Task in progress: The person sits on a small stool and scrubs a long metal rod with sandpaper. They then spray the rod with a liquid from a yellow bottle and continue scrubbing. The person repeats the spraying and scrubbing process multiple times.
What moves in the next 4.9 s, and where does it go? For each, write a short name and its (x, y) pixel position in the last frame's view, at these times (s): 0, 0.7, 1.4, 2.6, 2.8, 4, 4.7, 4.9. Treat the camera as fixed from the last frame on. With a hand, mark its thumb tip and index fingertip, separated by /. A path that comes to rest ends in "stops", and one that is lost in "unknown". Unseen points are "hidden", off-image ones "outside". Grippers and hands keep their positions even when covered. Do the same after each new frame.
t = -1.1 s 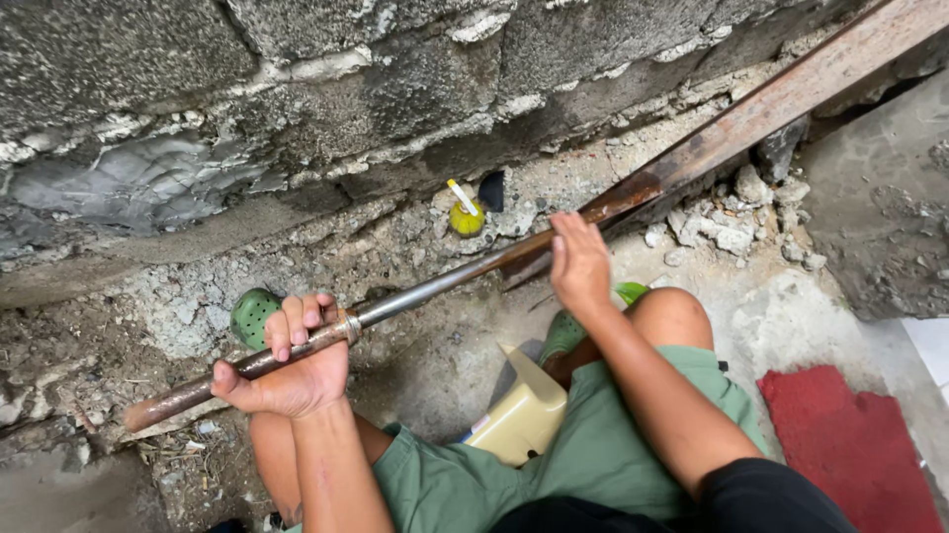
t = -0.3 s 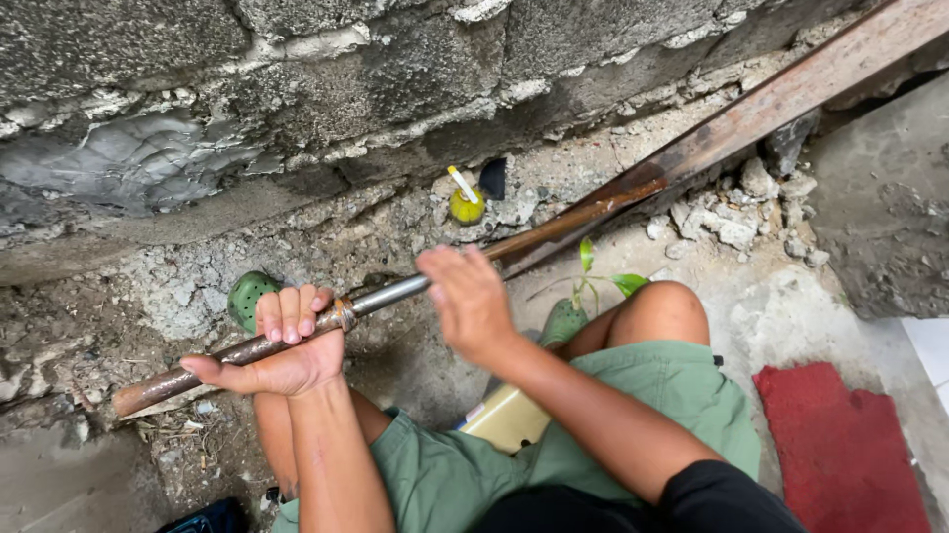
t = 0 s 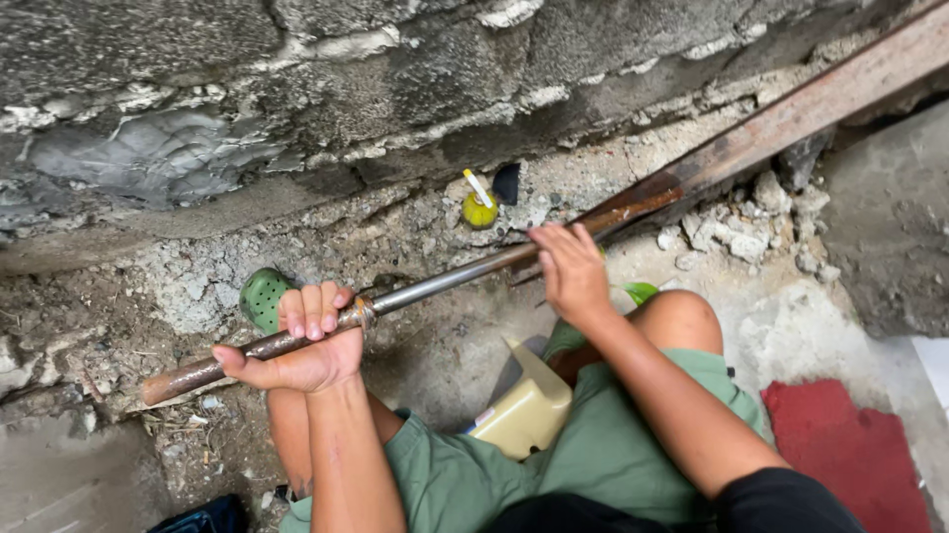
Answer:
long rusty metal rod: (409, 295) (409, 281) (399, 278) stops
left hand: (213, 362)/(298, 340) (232, 325)/(287, 280) (291, 306)/(315, 307) (289, 294)/(315, 282) (283, 297)/(307, 284) stops
right hand: (540, 246)/(530, 225) (528, 243)/(518, 220) (432, 295)/(416, 264) (424, 284)/(407, 255) (504, 227)/(494, 207) (499, 231)/(484, 211) (424, 284)/(407, 254) (481, 256)/(462, 232)

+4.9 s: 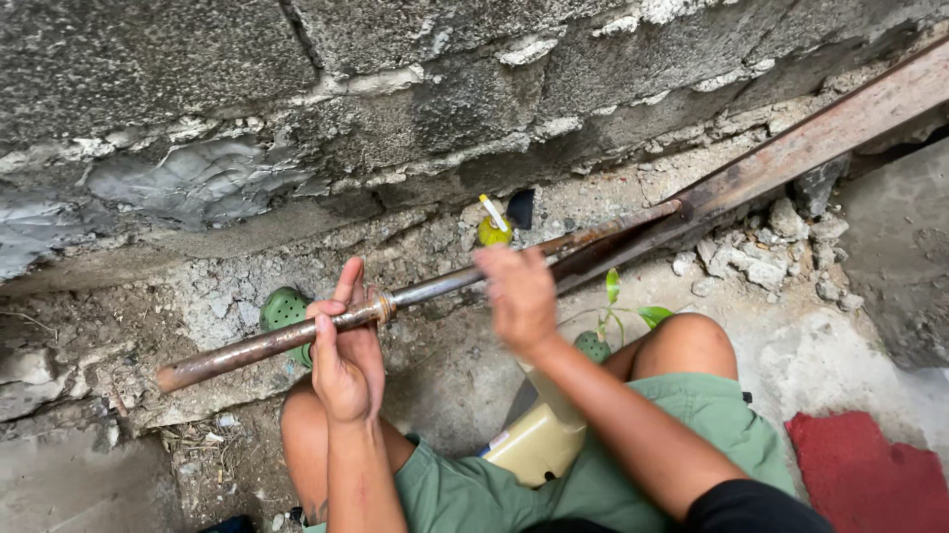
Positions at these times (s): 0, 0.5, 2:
long rusty metal rod: (420, 293) (424, 295) (430, 316)
left hand: (317, 316)/(337, 309) (317, 318)/(338, 315) (365, 330)/(349, 257)
right hand: (499, 280)/(481, 257) (468, 299)/(449, 273) (460, 315)/(441, 296)

